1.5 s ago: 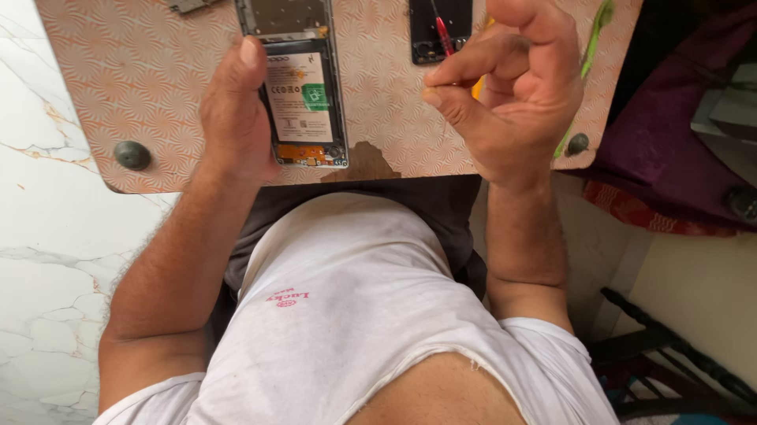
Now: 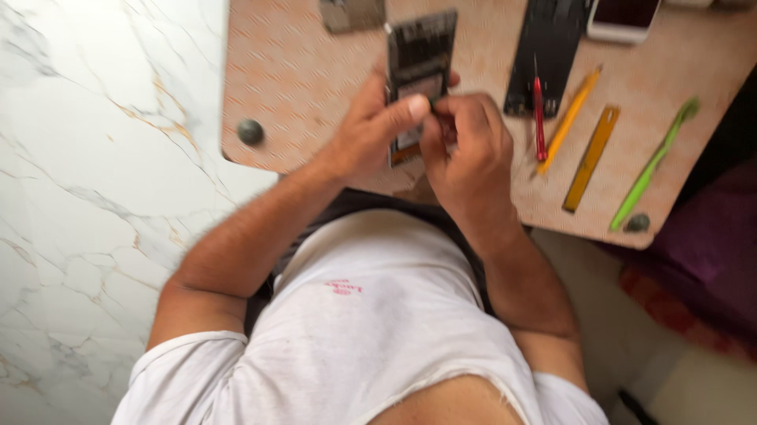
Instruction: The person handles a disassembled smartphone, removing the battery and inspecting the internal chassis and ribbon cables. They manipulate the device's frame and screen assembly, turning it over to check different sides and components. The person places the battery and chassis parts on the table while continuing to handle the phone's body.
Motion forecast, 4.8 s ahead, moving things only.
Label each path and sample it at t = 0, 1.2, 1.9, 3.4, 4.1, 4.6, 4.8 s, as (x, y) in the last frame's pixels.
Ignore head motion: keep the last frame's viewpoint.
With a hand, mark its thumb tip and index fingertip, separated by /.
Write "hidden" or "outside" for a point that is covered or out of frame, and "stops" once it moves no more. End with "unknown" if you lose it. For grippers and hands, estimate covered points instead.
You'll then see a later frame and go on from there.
phone battery with white label: (416, 104) (414, 103) (416, 126) stops
left hand: (419, 104)/(430, 56) (426, 106)/(431, 60) (414, 95)/(434, 63) (394, 74)/(435, 83) (388, 65)/(426, 81) stops
right hand: (426, 113)/(440, 108) (420, 121)/(432, 114) (428, 127)/(442, 100) (430, 122)/(439, 101) (421, 131)/(433, 98) (423, 125)/(432, 94) (423, 125)/(432, 94)

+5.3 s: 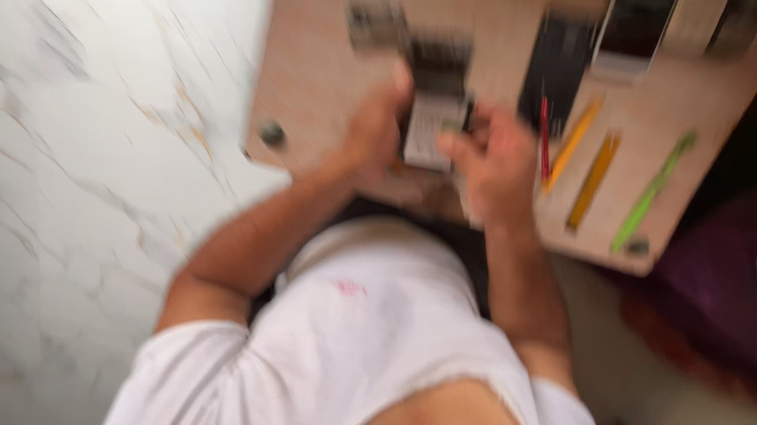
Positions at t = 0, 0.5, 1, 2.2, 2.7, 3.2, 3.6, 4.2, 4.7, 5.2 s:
smartphone chassis with screen: (435, 97) (421, 130) (423, 135) (400, 106) (361, 100) (338, 104) (433, 153) (463, 164) (471, 166) (475, 168)
phone battery with white label: (434, 131) (478, 134) (531, 148) (528, 151) (523, 102) (460, 94) hidden hidden hidden hidden
left hand: (401, 70)/(447, 88) (380, 77)/(446, 110) (393, 80)/(449, 109) (348, 73)/(416, 84) (296, 80)/(373, 73) (280, 70)/(341, 62) (417, 102)/(455, 125) (433, 146)/(427, 150) (442, 151)/(443, 150) (446, 151)/(452, 151)
right hand: (443, 140)/(454, 110) (487, 137)/(495, 119) (541, 139)/(515, 128) (557, 142)/(503, 122) (549, 101)/(555, 93) (474, 86)/(476, 97) (503, 142)/(505, 139) (494, 171)/(498, 155) (504, 177)/(509, 156) (511, 179)/(511, 160)

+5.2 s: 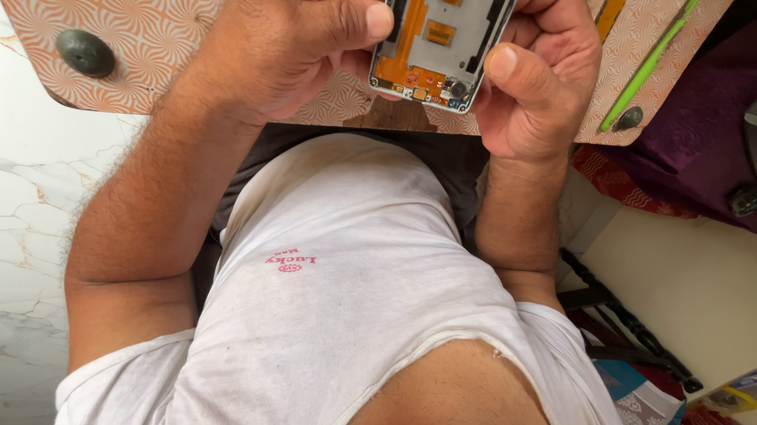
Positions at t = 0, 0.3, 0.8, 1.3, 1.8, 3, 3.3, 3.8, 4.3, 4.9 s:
smartphone chassis with screen: (440, 35) (449, 22) (451, 27) (455, 31) outside (451, 26) (445, 33) stops
left hand: (377, 14)/(391, 3) (390, 23)/(407, 1) (388, 25)/(401, 11) (374, 60)/(416, 17) (376, 63)/outside (378, 49)/outside (374, 41)/(407, 0) (372, 41)/(390, 12) stops
right hand: (506, 50)/(504, 1) (507, 56)/(511, 6) (506, 56)/(516, 12) (512, 60)/(522, 12) (503, 69)/(521, 18) (509, 52)/(515, 8) (502, 49)/outside (508, 45)/outside (506, 43)/outside (504, 38)/outside

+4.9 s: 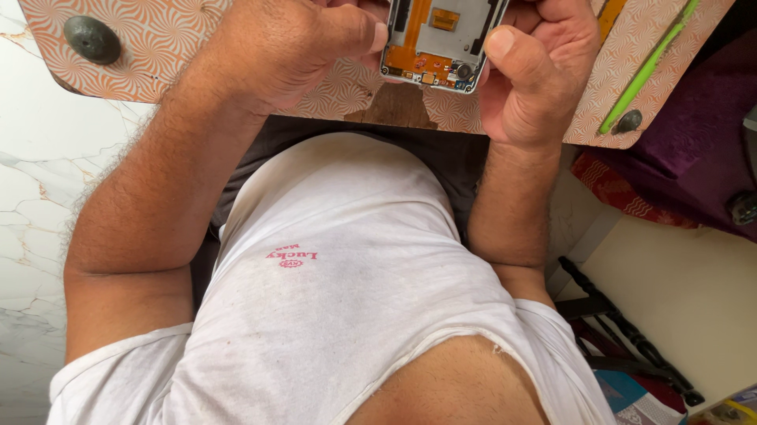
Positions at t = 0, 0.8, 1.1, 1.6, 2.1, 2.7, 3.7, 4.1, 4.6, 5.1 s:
smartphone chassis with screen: (444, 28) (444, 27) (446, 27) (446, 27) (446, 27) (444, 26) (424, 7) outside outside (422, 5)
left hand: (377, 32)/(396, 10) (384, 29)/outside (381, 31)/(400, 4) (381, 32)/(400, 5) (379, 32)/(398, 9) (382, 29)/(403, 4) (391, 25)/outside (391, 24)/outside (391, 10)/outside (379, 1)/outside
right hand: (504, 37)/outside (502, 39)/outside (503, 37)/outside (505, 40)/outside (506, 39)/outside (504, 37)/outside (474, 44)/(477, 0) (467, 52)/(474, 6) (465, 64)/(472, 14) (472, 55)/(485, 9)

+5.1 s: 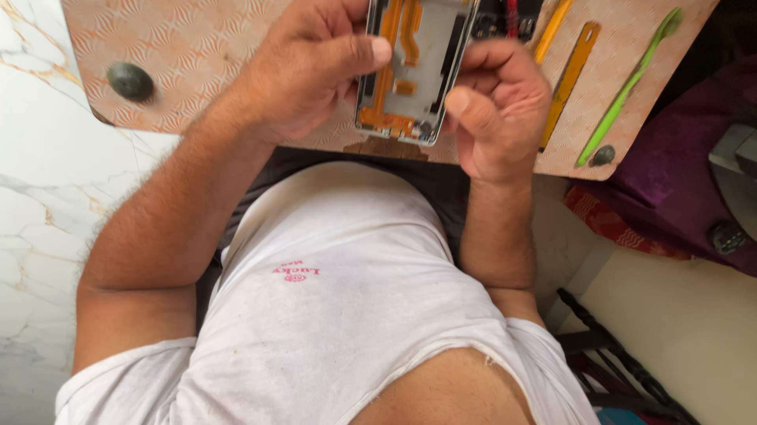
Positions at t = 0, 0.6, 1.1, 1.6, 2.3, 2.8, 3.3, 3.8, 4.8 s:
smartphone chassis with screen: (414, 54) (415, 51) (414, 52) (419, 50) (431, 37) (471, 27) (503, 36) (498, 68) (514, 7)
left hand: (379, 52)/(397, 45) (374, 45)/(377, 56) (368, 43)/(357, 51) (376, 56)/(381, 65) (390, 83)/(431, 27) (430, 114)/(447, 28) (451, 156)/(479, 57) (424, 163)/(476, 115) (477, 179)/(520, 41)
right hand: (456, 93)/(466, 58) (400, 147)/(420, 91) (397, 165)/(423, 89) (393, 181)/(408, 81) (425, 80)/(508, 6) (502, 117)/(470, 40) (566, 91)/(478, 42) (571, 84)/(472, 39) (559, 91)/(477, 44)

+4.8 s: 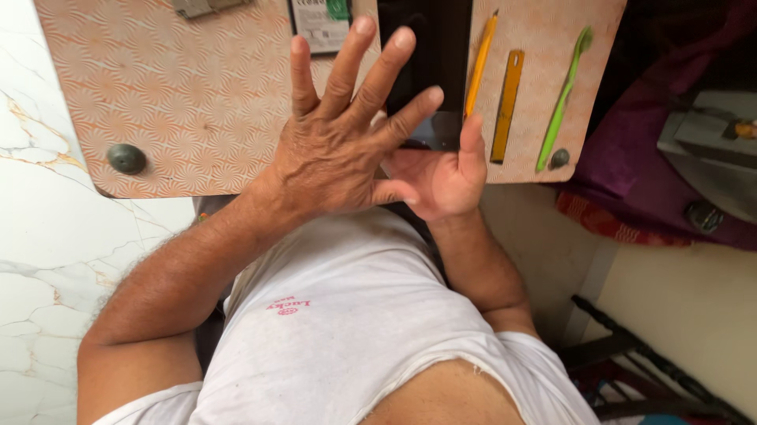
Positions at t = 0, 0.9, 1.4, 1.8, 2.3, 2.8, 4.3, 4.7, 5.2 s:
smartphone chassis with screen: (428, 65) (410, 88) (393, 77) (356, 81) (359, 86) (362, 116) (364, 121) stops
left hand: (419, 200)/(433, 89) (442, 157)/(428, 28) (383, 149)/(362, 69) (337, 108)/(351, 72) (343, 116)/(354, 67) (330, 106)/(336, 116) (322, 124)/(310, 134) (326, 125)/(315, 134) (324, 132)/(325, 134)
right hand: (480, 121)/(407, 95) (463, 135)/(397, 157) (405, 157)/(416, 82) (347, 185)/(387, 123) (353, 188)/(381, 133) (370, 195)/(391, 146) (369, 209)/(387, 144) (377, 230)/(373, 152) (381, 226)/(378, 139)

